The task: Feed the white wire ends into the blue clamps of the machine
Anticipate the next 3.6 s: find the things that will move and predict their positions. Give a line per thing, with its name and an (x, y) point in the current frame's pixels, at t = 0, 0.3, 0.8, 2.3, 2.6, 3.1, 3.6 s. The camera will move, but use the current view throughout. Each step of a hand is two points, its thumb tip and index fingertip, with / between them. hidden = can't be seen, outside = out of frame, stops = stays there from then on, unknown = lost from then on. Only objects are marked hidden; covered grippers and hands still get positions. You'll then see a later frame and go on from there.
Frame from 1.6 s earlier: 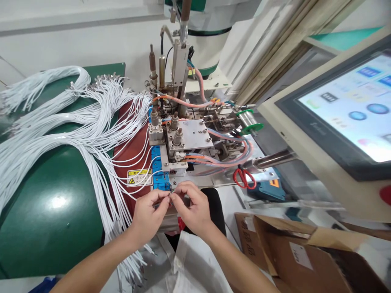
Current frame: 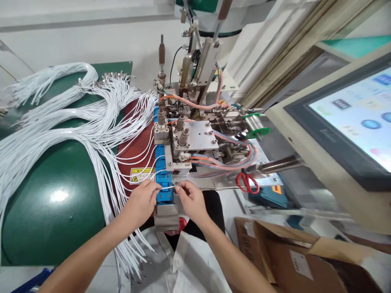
white wire: (167, 188) (167, 187) (167, 187) (166, 186) (163, 171) stops
white wire: hidden hidden hidden hidden (130, 217) (173, 199) (175, 193)
left hand: (157, 189)/(163, 190) (156, 188)/(162, 189) (156, 190)/(162, 190) (150, 202)/(165, 193) (141, 234)/(142, 242) (163, 204)/(169, 203) (173, 197)/(178, 190)
right hand: (178, 187)/(177, 192) (177, 186)/(178, 192) (176, 181)/(179, 192) (187, 177)/(183, 185) (199, 180)/(194, 190) (195, 197)/(187, 198) (182, 202)/(174, 198)

